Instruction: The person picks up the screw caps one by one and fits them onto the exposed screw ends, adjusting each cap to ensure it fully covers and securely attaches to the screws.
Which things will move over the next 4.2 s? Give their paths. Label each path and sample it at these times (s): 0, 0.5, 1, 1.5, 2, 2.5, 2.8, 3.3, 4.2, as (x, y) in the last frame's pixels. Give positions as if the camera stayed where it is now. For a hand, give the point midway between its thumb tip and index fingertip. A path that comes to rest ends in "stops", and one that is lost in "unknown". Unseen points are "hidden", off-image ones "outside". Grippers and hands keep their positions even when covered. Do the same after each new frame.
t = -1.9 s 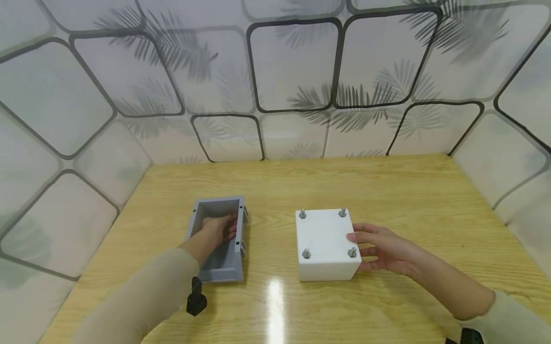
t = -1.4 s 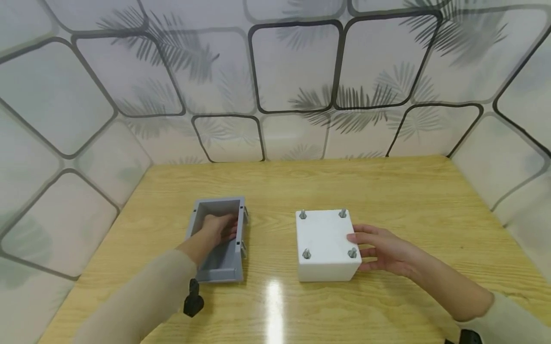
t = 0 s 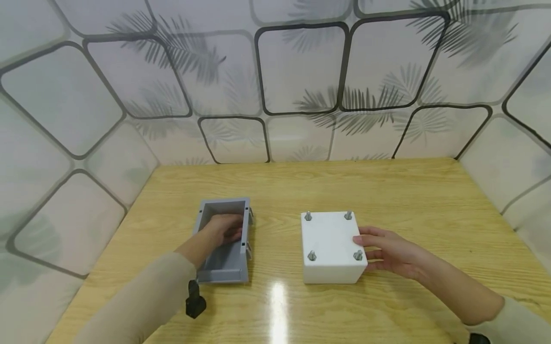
left hand: (245, 219) (247, 215) (242, 212) (243, 210) (241, 209) (240, 208) (240, 209) (239, 207) (247, 198)

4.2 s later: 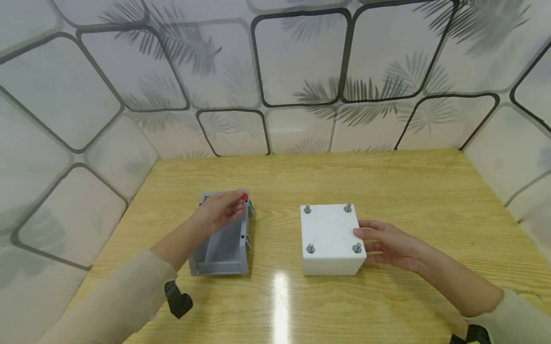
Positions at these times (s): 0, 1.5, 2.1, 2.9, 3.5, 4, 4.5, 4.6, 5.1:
small red screw cap: (245, 197) (278, 199) (297, 191) (316, 201) (331, 205) (340, 204) (346, 207) stops
left hand: (245, 194) (278, 194) (297, 188) (316, 198) (332, 200) (341, 200) (347, 202) stops

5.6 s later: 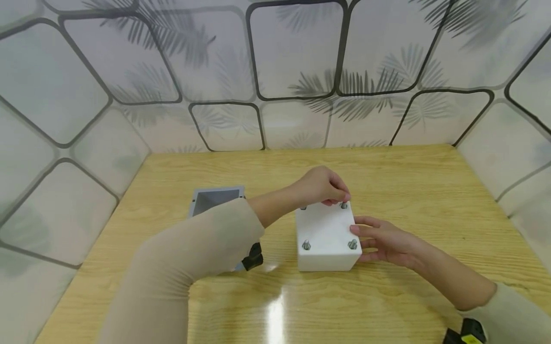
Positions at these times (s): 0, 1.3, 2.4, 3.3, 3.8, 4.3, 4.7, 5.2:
left hand: (349, 198) (349, 201) (348, 196) (329, 187) (318, 186) (311, 185) (302, 187) (293, 187)

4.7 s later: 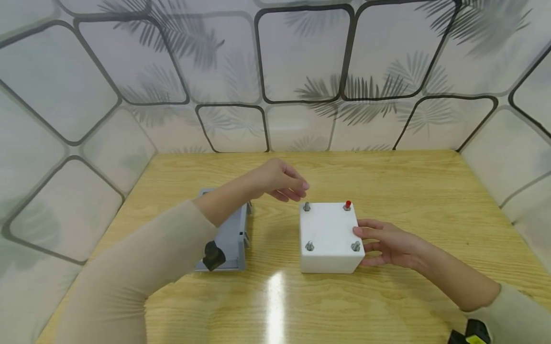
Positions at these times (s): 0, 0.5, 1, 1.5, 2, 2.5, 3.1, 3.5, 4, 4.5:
left hand: (307, 189) (298, 189) (284, 188) (271, 186) (257, 187) (247, 192) (237, 205) (238, 212) (240, 217) (240, 220)

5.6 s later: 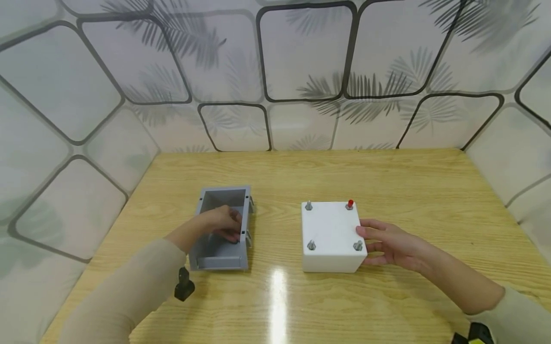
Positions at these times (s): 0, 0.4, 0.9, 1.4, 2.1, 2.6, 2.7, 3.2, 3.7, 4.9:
small red screw cap: hidden hidden hidden hidden (240, 209) (240, 206) (240, 206) (246, 199) (256, 197) (279, 195)
left hand: (243, 228) (243, 228) (243, 232) (244, 226) (240, 208) (239, 205) (239, 204) (245, 199) (256, 195) (279, 193)

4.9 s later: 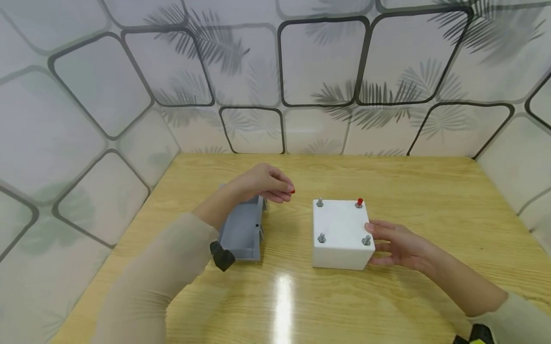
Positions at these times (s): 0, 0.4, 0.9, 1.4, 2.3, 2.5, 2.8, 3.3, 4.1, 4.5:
small red screw cap: (293, 191) (300, 192) (309, 195) (317, 196) (321, 201) stops
left hand: (293, 189) (300, 190) (309, 194) (316, 194) (321, 197) (321, 198) (321, 200) (321, 201) (319, 200) (314, 197)

